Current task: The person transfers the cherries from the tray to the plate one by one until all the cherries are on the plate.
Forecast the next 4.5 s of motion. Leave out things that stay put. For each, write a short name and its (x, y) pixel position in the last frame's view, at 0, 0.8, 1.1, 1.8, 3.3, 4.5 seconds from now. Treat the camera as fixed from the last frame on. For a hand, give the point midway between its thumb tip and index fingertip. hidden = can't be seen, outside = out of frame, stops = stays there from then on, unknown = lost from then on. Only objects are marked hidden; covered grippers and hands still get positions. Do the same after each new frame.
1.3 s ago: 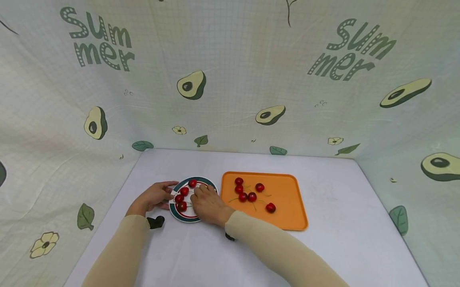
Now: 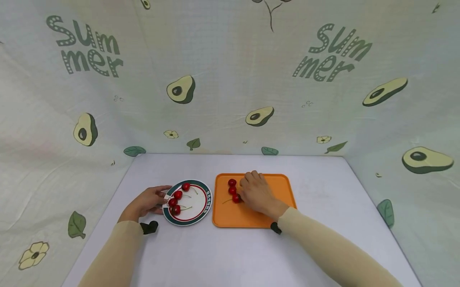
red cherry: (252, 187) (252, 187) (252, 187) (253, 188) (197, 191) (184, 200)
right hand: (244, 191) (263, 196) (263, 195) (263, 193) (207, 193) (192, 201)

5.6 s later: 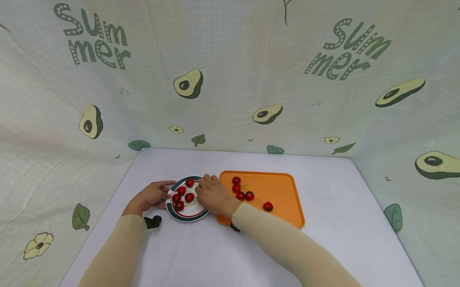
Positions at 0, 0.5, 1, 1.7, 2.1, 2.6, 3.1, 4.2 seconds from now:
red cherry: (267, 206) (267, 206) (267, 206) (267, 206) (267, 206) (267, 206) (267, 205) (259, 188)
right hand: (198, 197) (227, 188) (255, 190) (266, 194) (277, 195) (275, 219) (279, 215) (271, 196)

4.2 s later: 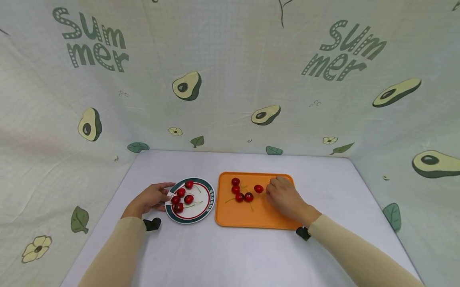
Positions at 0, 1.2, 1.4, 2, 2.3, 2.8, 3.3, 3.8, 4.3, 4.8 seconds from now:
red cherry: (258, 189) (194, 188) stops
right hand: (270, 197) (203, 192) (201, 192) (201, 192) (201, 192) (202, 192) (212, 189) (246, 183) (255, 206) (262, 204)

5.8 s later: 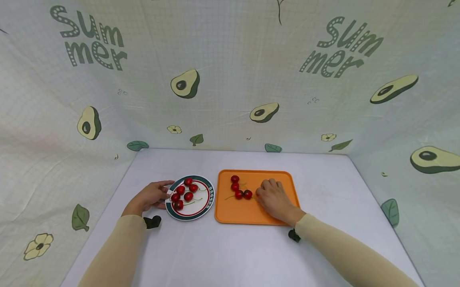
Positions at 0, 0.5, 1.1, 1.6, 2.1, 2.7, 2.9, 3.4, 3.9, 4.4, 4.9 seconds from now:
red cherry: (247, 195) (248, 194) (248, 194) (242, 187) (214, 194) (191, 205) stops
right hand: (259, 200) (260, 201) (262, 199) (257, 193) (228, 195) (206, 204) (203, 204) (202, 205) (206, 201) (242, 184) (247, 188)

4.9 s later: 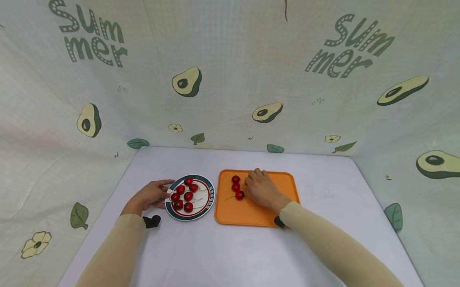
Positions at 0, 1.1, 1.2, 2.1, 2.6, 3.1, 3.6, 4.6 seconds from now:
red cherry: (236, 187) (237, 187) (237, 186) (205, 190) (198, 193) stops
right hand: (248, 189) (250, 187) (249, 186) (216, 190) (208, 192) (207, 193) (207, 195) (226, 181)

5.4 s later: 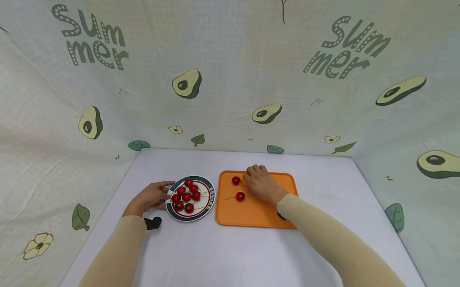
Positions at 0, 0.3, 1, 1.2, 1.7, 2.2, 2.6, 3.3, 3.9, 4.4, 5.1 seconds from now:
red cherry: (236, 180) (236, 180) (236, 180) (236, 180) (236, 178) (228, 175) (211, 177) (200, 183) stops
right hand: (249, 183) (248, 183) (248, 184) (248, 184) (248, 180) (239, 178) (221, 180) (208, 186) (209, 187) (230, 187) (233, 206)

